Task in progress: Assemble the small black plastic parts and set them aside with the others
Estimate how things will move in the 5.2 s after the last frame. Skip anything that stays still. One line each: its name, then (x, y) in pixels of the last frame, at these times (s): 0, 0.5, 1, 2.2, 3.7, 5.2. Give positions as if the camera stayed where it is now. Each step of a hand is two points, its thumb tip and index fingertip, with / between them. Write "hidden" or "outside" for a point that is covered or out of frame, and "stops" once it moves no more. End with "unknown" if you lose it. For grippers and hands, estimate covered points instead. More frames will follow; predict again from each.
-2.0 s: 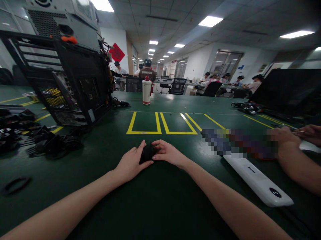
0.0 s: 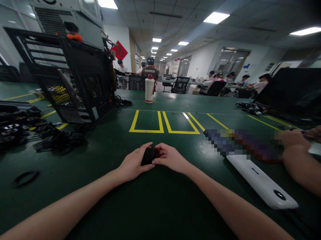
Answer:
black plastic bracket assembly: (148, 156) (90, 192) outside (135, 160) outside outside
black plastic ring: (26, 178) (26, 178) (21, 177) (41, 159) stops
left hand: (153, 166)/(152, 144) (94, 199)/(98, 170) unknown
right hand: (154, 163)/(153, 151) (95, 200)/(100, 179) outside (141, 166)/(139, 153) (17, 204)/(11, 185) (63, 156)/(64, 141)

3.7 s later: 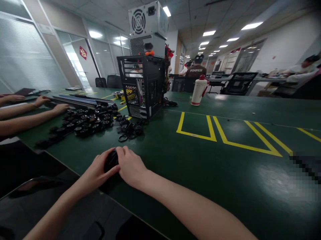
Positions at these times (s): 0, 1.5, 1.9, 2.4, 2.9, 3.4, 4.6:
black plastic bracket assembly: (111, 161) (102, 151) (104, 152) (104, 152) (104, 152) (104, 152) (114, 149)
black plastic bracket with flat plate: hidden hidden hidden hidden hidden (206, 171) (197, 169)
left hand: (117, 164)/(116, 149) (105, 151)/(100, 141) (105, 133)/(100, 126) unknown
right hand: (119, 164)/(118, 151) (135, 141)/(136, 130) (137, 145)/(133, 138) (197, 208)/(189, 199) (213, 189)/(203, 178) (206, 187)/(207, 161) (203, 182)/(204, 157)

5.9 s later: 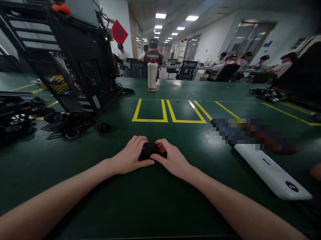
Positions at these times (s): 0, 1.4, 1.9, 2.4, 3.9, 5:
round black plastic cap: (104, 127) hidden (150, 149) stops
left hand: (154, 163)/(153, 146) (105, 125)/(104, 121) (153, 164)/(154, 140) (152, 161)/(154, 140) (148, 154)/(154, 143) (148, 157)/(148, 150)

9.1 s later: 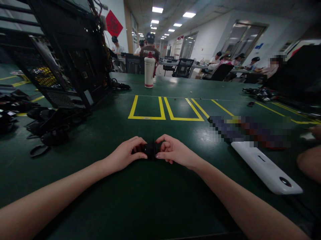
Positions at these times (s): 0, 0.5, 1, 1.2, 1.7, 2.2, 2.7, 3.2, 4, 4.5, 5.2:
right hand: (157, 157)/(156, 145) (157, 155)/(156, 145) (158, 147)/(156, 147) (159, 156)/(157, 144) (158, 155)/(156, 144) (158, 154)/(157, 144) (158, 154)/(155, 145) (158, 150)/(155, 145) (158, 146)/(156, 143) stops

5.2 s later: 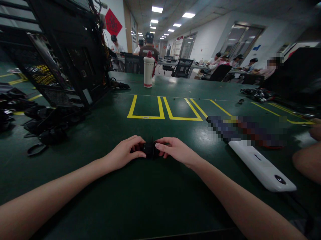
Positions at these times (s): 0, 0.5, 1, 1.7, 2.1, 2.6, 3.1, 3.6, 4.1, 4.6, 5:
right hand: (157, 145)/(154, 143) (157, 155)/(156, 139) (156, 158)/(154, 145) (158, 157)/(155, 145) (158, 158)/(156, 144) (158, 154)/(156, 141) (158, 155)/(156, 139) (158, 155)/(155, 145) (159, 154)/(156, 143) (158, 151)/(156, 140) (158, 157)/(156, 145)

